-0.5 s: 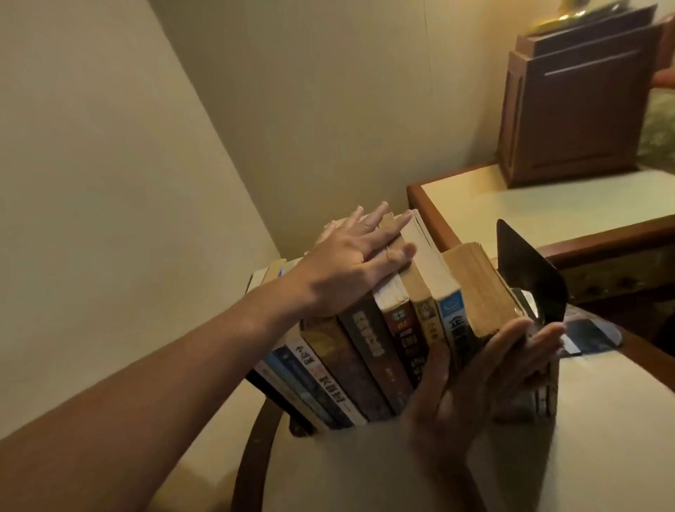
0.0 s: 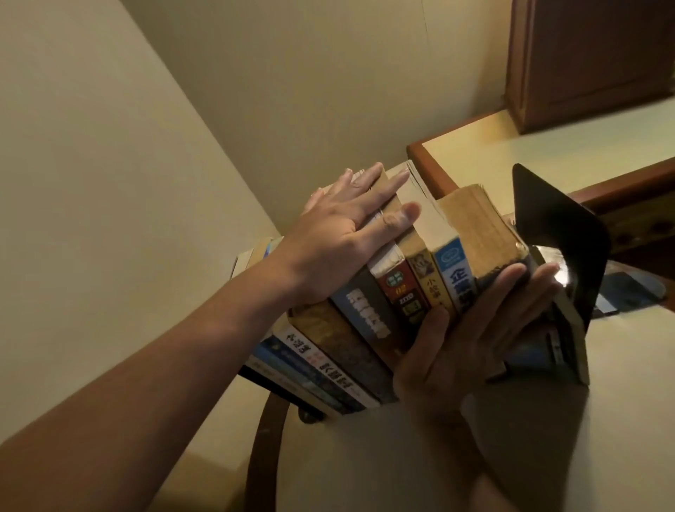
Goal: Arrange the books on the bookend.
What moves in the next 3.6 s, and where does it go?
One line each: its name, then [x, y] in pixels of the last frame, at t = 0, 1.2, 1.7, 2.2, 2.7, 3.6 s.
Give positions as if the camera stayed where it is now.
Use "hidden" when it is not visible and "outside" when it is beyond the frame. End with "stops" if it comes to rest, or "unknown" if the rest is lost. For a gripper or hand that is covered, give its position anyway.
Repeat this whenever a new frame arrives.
thick blue book with yellowed pages: hidden [502, 275] [496, 272] [495, 272] [492, 270] [489, 266]
thin book with pale page edges: hidden [547, 286] [542, 280] [539, 280] [535, 276] [531, 269]

